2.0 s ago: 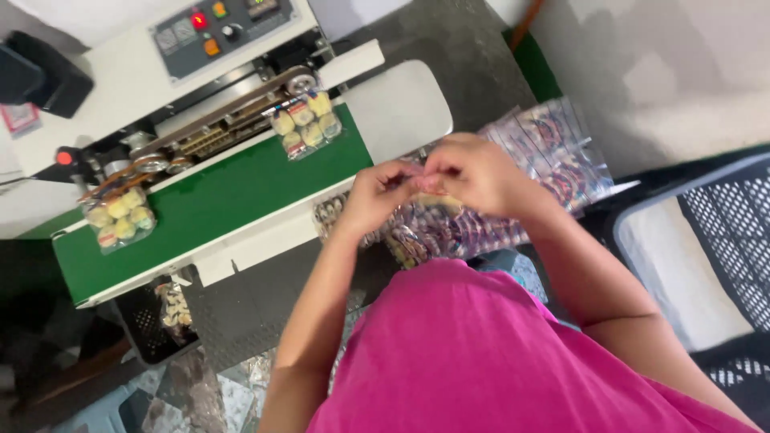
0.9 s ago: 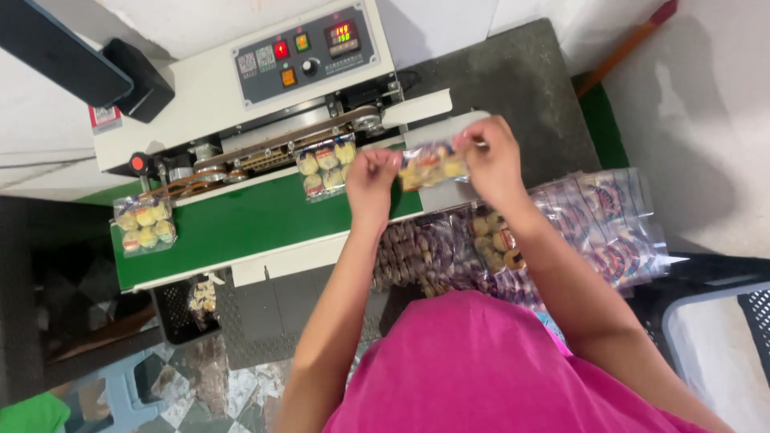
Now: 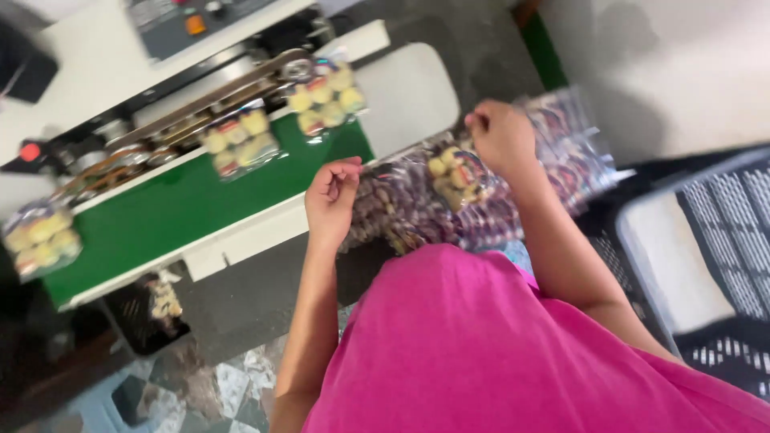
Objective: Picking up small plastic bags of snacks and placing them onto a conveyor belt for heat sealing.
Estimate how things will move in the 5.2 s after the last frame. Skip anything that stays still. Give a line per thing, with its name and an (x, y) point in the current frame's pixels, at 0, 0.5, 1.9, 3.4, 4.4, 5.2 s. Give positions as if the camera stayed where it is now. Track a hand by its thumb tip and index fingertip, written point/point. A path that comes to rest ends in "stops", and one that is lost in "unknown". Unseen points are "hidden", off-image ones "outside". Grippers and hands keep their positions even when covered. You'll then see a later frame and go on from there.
clear bag of yellow snacks: (457, 176) (462, 179) (374, 100) (218, 150) stops
clear bag of yellow snacks: hidden hidden hidden (485, 177) (369, 131) (315, 84)
left hand: (356, 175)/(359, 172) (433, 182)/(434, 171) (337, 89)/(331, 91) (431, 197)/(430, 184) (347, 144)/(339, 127) (302, 139)/(300, 140)
right hand: (463, 120)/(471, 121) (475, 184)/(479, 181) (401, 62)/(405, 65) (488, 187)/(500, 180) (398, 129)/(395, 110) (340, 43)/(346, 45)

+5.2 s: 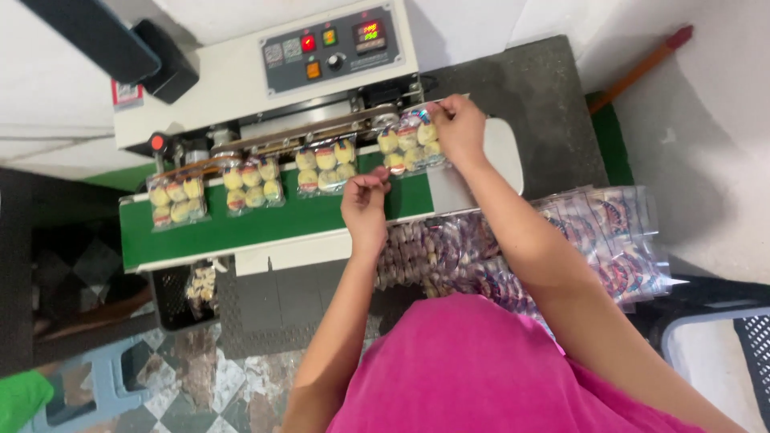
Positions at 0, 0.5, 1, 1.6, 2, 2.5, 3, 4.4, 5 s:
clear bag of yellow snacks: (411, 143) (270, 188) stops
clear bag of yellow snacks: hidden (549, 249) (579, 287) (491, 274) (454, 230) (428, 140) (348, 173) stops
clear bag of yellow snacks: hidden hidden hidden hidden hidden hidden (527, 235) (451, 182) (428, 135)
left hand: (380, 181)/(378, 182) (366, 194)/(363, 196) (473, 241)/(471, 222) (437, 209)/(426, 211) (417, 192)/(414, 182) (393, 151)/(385, 148) (393, 200)/(399, 203) (425, 182)/(422, 164) (388, 148)/(380, 141)
right hand: (433, 106)/(438, 108) (556, 250)/(585, 229) (558, 255)/(566, 259) (509, 210)/(519, 212) (473, 186)/(476, 181) (453, 103)/(457, 109) (524, 201)/(542, 189) (477, 179)/(480, 163) (450, 96)/(455, 102)

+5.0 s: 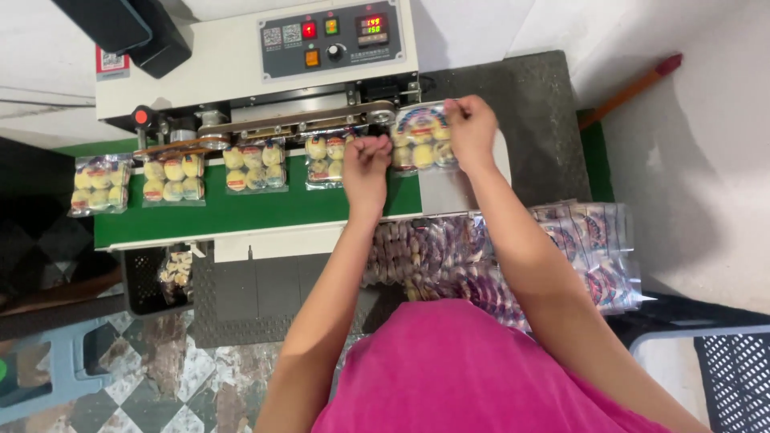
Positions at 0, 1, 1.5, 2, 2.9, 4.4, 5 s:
clear bag of yellow snacks: (423, 140) (369, 149) stops
clear bag of yellow snacks: hidden (523, 238) (465, 213) (444, 184) (328, 148) stops
clear bag of yellow snacks: hidden hidden hidden hidden (527, 241) (453, 175) (436, 133)
left hand: (382, 149)/(375, 141) (502, 247)/(505, 232) (453, 190)/(434, 199) (419, 171)/(419, 164) (369, 211)/(375, 211) (419, 174)/(422, 158) (396, 143)/(387, 135)
right hand: (448, 102)/(453, 109) (545, 262)/(552, 256) (503, 197)/(515, 201) (475, 169)/(477, 164) (506, 155)/(519, 155) (474, 178)/(479, 158) (464, 101)/(463, 105)

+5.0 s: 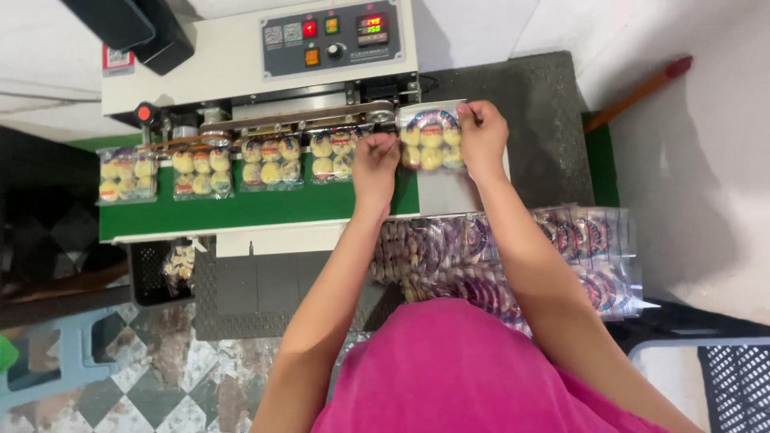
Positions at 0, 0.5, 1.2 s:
clear bag of yellow snacks: (432, 140) (358, 164) (358, 164)
left hand: (394, 148)/(384, 139) (325, 283)/(320, 273) (368, 270)/(352, 259)
right hand: (463, 107)/(462, 111) (430, 159)/(428, 162) (396, 255)/(401, 246)

